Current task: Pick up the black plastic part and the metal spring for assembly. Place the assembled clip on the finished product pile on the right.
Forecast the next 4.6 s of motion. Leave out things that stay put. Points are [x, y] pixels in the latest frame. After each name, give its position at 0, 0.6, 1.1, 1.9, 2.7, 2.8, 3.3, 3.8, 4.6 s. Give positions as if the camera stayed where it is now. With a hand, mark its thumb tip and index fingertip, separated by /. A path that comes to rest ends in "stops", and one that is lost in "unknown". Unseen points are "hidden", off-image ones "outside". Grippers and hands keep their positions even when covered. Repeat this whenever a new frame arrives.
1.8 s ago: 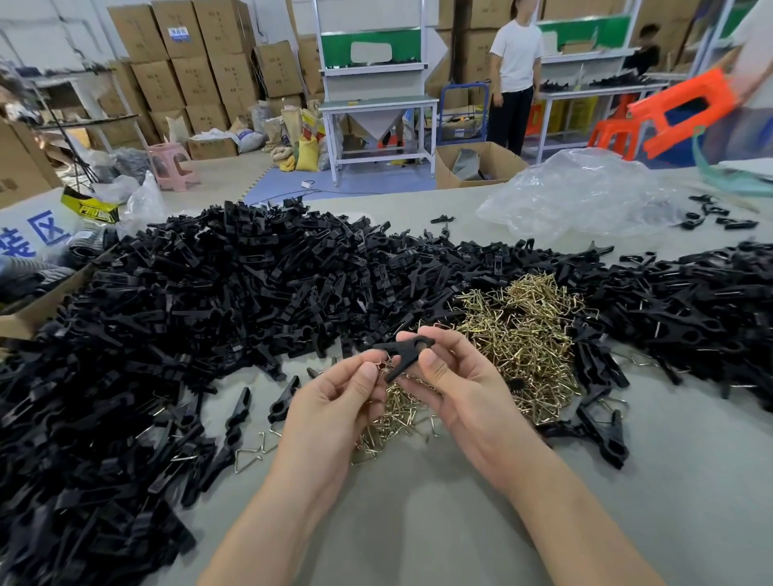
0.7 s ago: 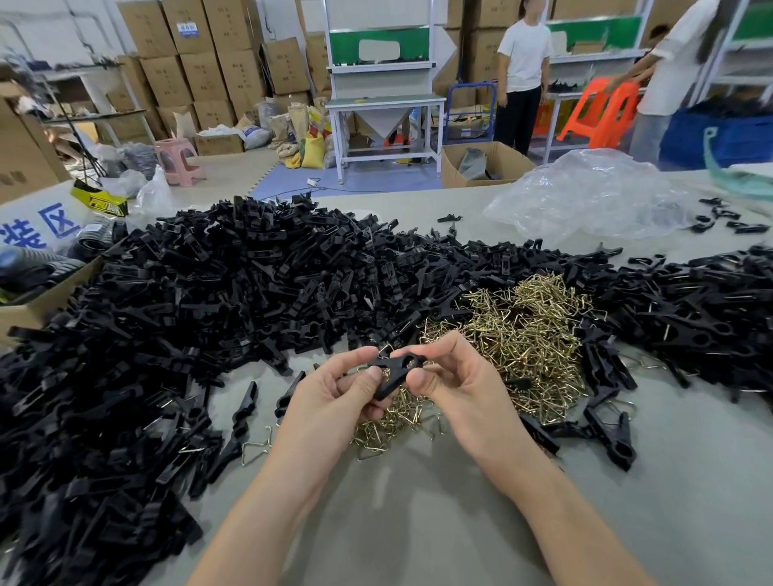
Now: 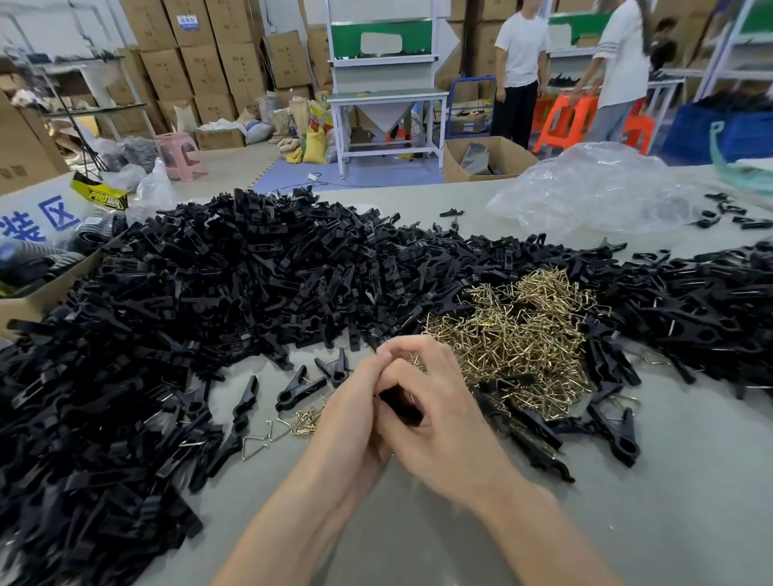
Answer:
black plastic clip: [400, 402] [401, 408] [397, 377] hidden hidden hidden hidden hidden hidden
black plastic clip half: hidden hidden hidden hidden hidden hidden hidden [284, 346] [318, 334]
left hand: [401, 353]/[430, 355] [407, 369]/[420, 373] [377, 344]/[400, 346] [282, 373]/[273, 352] [237, 379]/[184, 362] [244, 379]/[209, 370] [272, 367]/[265, 352] [267, 346]/[275, 330] [325, 332]/[331, 316]
right hand: [376, 398]/[375, 394] [370, 407]/[374, 401] [389, 388]/[388, 365] [447, 332]/[453, 295] [395, 375]/[374, 357] [395, 374]/[373, 358] [397, 374]/[373, 359] [402, 371]/[377, 356] [381, 357]/[374, 332]

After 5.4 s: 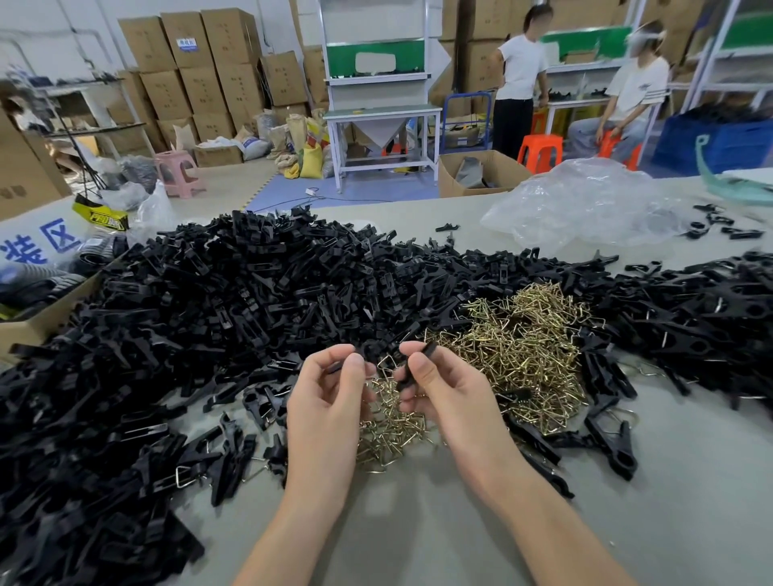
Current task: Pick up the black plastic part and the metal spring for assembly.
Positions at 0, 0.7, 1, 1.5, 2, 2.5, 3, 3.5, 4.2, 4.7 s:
black plastic clip: [417, 362] [423, 352] [408, 360] [392, 372] [399, 365] [426, 350] [422, 345] [393, 373] stops
black plastic clip half: [342, 364] [370, 361] [374, 365] [378, 369] hidden hidden hidden hidden hidden hidden
left hand: [354, 357]/[356, 347] [377, 365]/[382, 355] [376, 366]/[391, 352] [375, 367]/[395, 355] [379, 377]/[395, 363] [412, 419]/[397, 398] [374, 375]/[383, 374] [364, 366]/[375, 370] [368, 366]/[378, 370] [372, 374]/[387, 373]
right hand: [412, 357]/[397, 352] [415, 365]/[402, 342] [404, 370]/[391, 348] [395, 380]/[379, 357] [396, 379]/[383, 360] [419, 363]/[420, 339] [417, 363]/[420, 338] [394, 388]/[389, 354] stops

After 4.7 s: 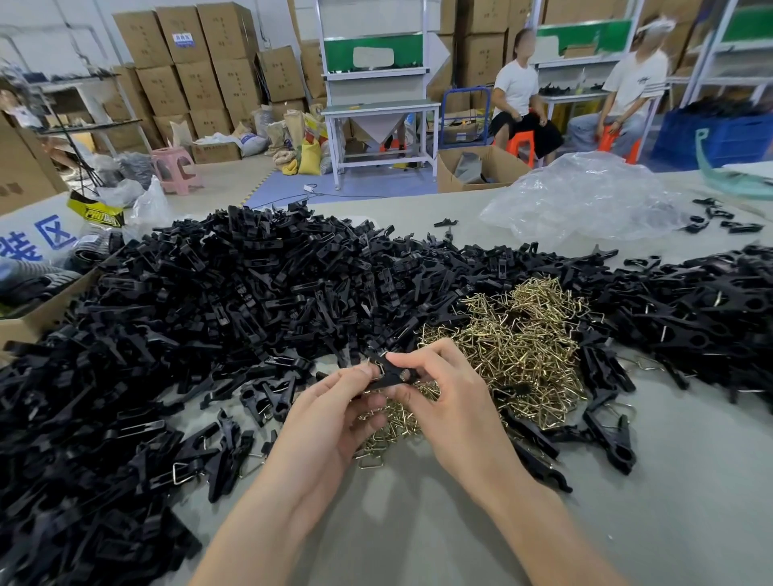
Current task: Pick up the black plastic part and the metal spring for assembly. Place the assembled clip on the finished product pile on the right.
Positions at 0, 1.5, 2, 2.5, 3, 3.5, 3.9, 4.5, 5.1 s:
black plastic clip: [391, 373] [386, 411] [385, 384] [529, 286] hidden hidden hidden hidden hidden
left hand: [370, 369]/[385, 369] [390, 373]/[408, 374] [361, 349]/[409, 365] [367, 358]/[396, 356] [363, 376]/[373, 364] [339, 384]/[337, 375] [306, 385]/[306, 364] [305, 389]/[310, 362] [323, 382]/[328, 378]
right hand: [392, 387]/[387, 355] [354, 416]/[357, 409] [374, 387]/[360, 369] [531, 302]/[548, 275] [452, 343]/[459, 301] [419, 364]/[400, 341] [419, 366]/[400, 345] [419, 367]/[395, 351] [418, 368]/[394, 354]

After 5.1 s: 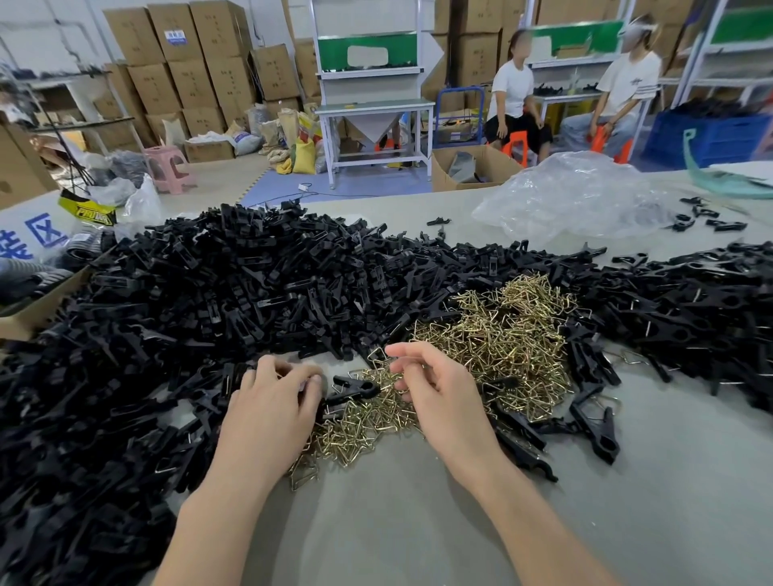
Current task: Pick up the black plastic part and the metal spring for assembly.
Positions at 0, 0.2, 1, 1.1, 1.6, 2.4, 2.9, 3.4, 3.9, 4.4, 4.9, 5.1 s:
black plastic clip: hidden hidden [381, 346] [383, 345] [395, 352] [410, 349] [384, 353] [372, 355] [375, 362] [376, 363] [379, 350] [414, 337]
black plastic clip half: hidden [299, 385] [339, 373] [341, 375] [294, 339] [361, 379] [364, 350] hidden hidden hidden hidden hidden
left hand: [314, 378]/[320, 374] [325, 371]/[314, 381] [369, 364]/[375, 357] [366, 362]/[374, 355] [299, 344]/[302, 326] [355, 365]/[347, 315] [364, 360]/[360, 339] [365, 356]/[363, 347] [356, 351]/[365, 347] [356, 362]/[373, 341] [381, 365]/[371, 323] [393, 388]/[382, 346]
right hand: [408, 363]/[384, 349] [408, 364]/[382, 348] [380, 358]/[363, 354] [381, 360]/[368, 368] [395, 347]/[388, 350] [397, 348]/[390, 316] [375, 370]/[377, 332] [369, 378]/[371, 343] [385, 364]/[378, 349] [384, 362]/[376, 331] [388, 361]/[390, 339] [422, 342]/[429, 324]

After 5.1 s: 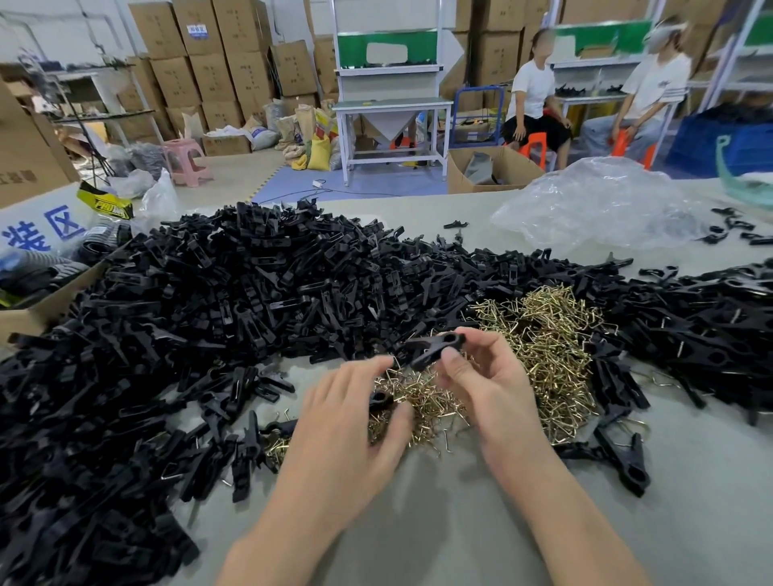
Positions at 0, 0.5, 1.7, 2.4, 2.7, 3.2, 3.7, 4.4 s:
black plastic clip: [432, 349] [435, 350] [419, 356] [409, 369] [411, 369] [411, 365] [399, 377] [394, 386]
left hand: [410, 405]/[398, 358] [384, 405]/[381, 411] [358, 369]/[372, 364] [380, 380]/[377, 346] [390, 382]/[391, 350] [406, 383]/[414, 350] [393, 376]/[422, 352] [388, 384]/[406, 369]
right hand: [441, 355]/[448, 337] [441, 356]/[451, 337] [429, 361]/[431, 340] [420, 377]/[419, 349] [421, 373]/[421, 348] [419, 374]/[404, 342] [418, 373]/[393, 351] [414, 387]/[392, 364]

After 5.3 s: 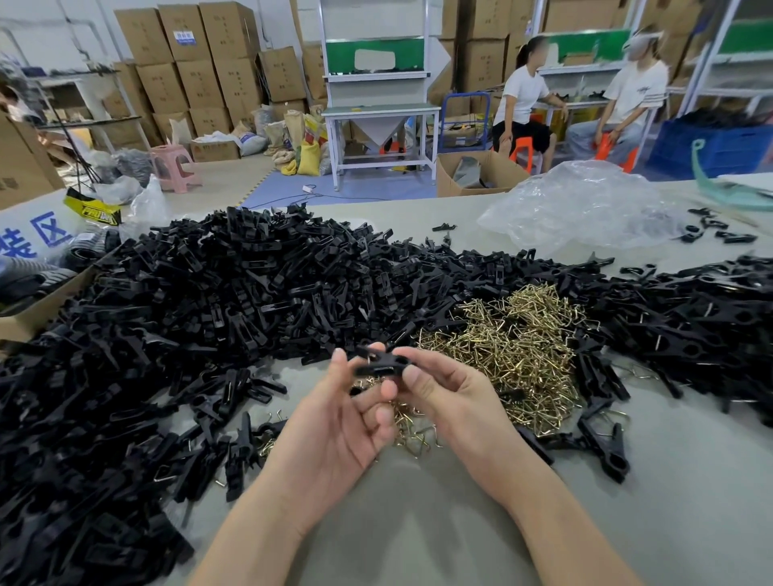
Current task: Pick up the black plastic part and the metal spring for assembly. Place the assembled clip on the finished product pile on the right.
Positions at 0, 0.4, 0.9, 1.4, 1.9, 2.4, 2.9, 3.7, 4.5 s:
black plastic clip: [382, 365] [664, 235] hidden hidden hidden hidden hidden hidden hidden
black plastic clip half: hidden hidden hidden hidden hidden hidden hidden [370, 414] [360, 366]
left hand: [350, 349]/[394, 349] [352, 361]/[393, 365] [382, 389]/[392, 388] [307, 369]/[279, 338] [349, 345]/[330, 318] [305, 366]/[312, 349] [287, 358]/[286, 339] [384, 395]/[380, 341] [340, 356]/[359, 344]
right hand: [404, 368]/[390, 348] [647, 262]/[664, 256] [410, 367]/[404, 331] [411, 368]/[395, 349] [416, 364]/[399, 346] [415, 367]/[397, 349] [415, 366]/[396, 349] [384, 367]/[370, 392] [394, 364]/[382, 341]

